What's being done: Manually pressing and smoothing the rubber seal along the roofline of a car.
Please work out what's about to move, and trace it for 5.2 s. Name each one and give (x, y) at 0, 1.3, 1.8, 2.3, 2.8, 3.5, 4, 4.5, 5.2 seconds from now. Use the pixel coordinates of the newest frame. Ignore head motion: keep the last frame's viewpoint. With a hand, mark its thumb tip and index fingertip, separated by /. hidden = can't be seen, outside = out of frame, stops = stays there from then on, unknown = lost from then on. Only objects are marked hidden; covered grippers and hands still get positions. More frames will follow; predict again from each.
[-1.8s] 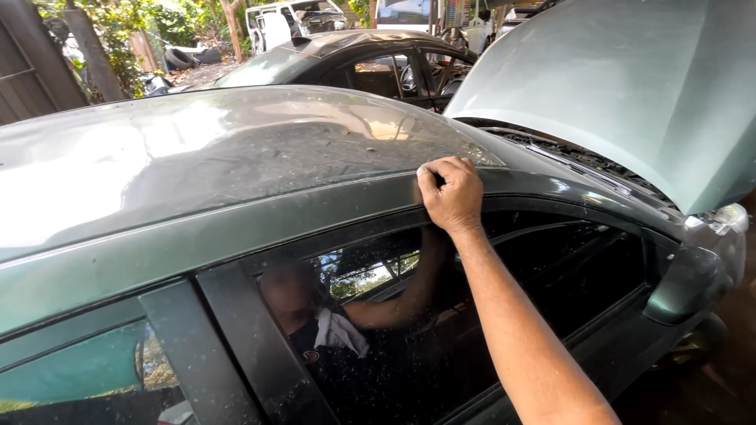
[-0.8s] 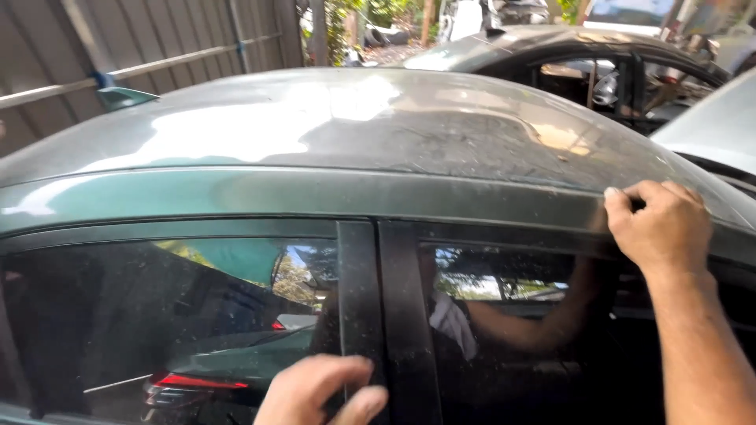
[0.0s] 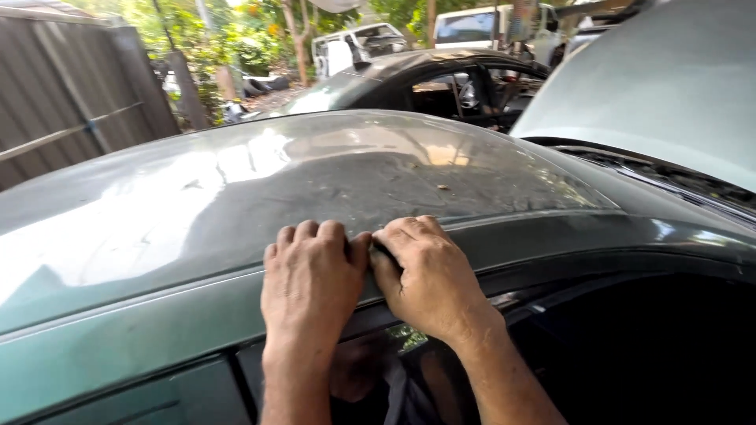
left hand: (366, 238)/(340, 243) (363, 223)/(352, 227) (353, 223)/(341, 233) (360, 231)/(345, 234) (360, 230)/(344, 232) (360, 231)/(343, 233) (359, 231)/(343, 233) (370, 235)/(351, 233) (354, 236)/(339, 236)
right hand: (377, 256)/(379, 237) (380, 222)/(386, 225) (368, 220)/(384, 224) (371, 221)/(389, 228) (373, 220)/(389, 226) (372, 222)/(390, 228) (369, 224)/(387, 176) (392, 195)/(426, 160) (366, 227)/(388, 227)

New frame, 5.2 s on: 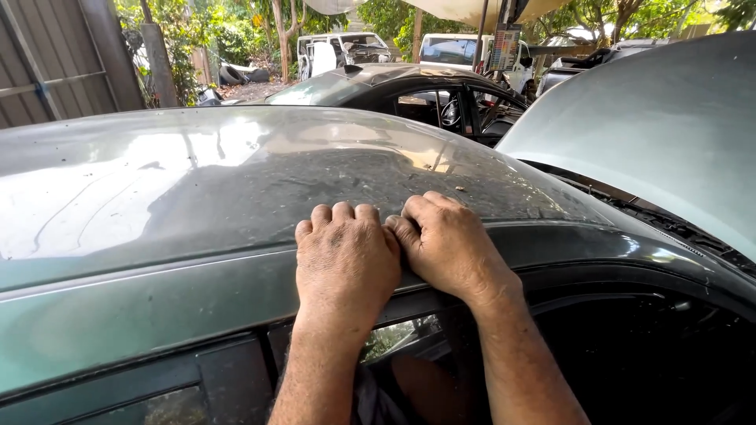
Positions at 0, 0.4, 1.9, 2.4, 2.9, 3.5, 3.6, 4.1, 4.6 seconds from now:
right hand: (394, 221)/(413, 225) (394, 221)/(413, 226) (398, 222)/(414, 225) (397, 224)/(417, 228) (392, 223)/(403, 205) (396, 224)/(408, 225) (394, 225)/(409, 225) (398, 224)/(416, 227) (399, 225)/(417, 228)

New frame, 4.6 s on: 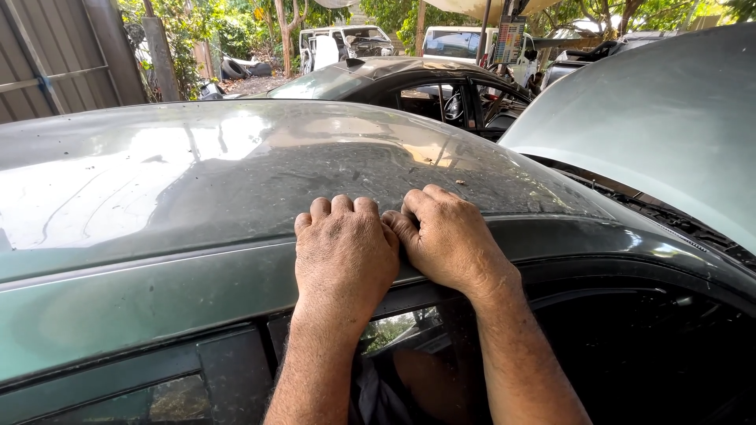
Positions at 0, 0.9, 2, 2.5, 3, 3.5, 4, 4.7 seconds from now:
right hand: (393, 216)/(411, 218) (391, 218)/(414, 221) (393, 212)/(414, 216) (394, 211)/(415, 216) (393, 212)/(415, 215) (396, 211)/(414, 214) (397, 212)/(415, 215) (389, 211)/(410, 182)

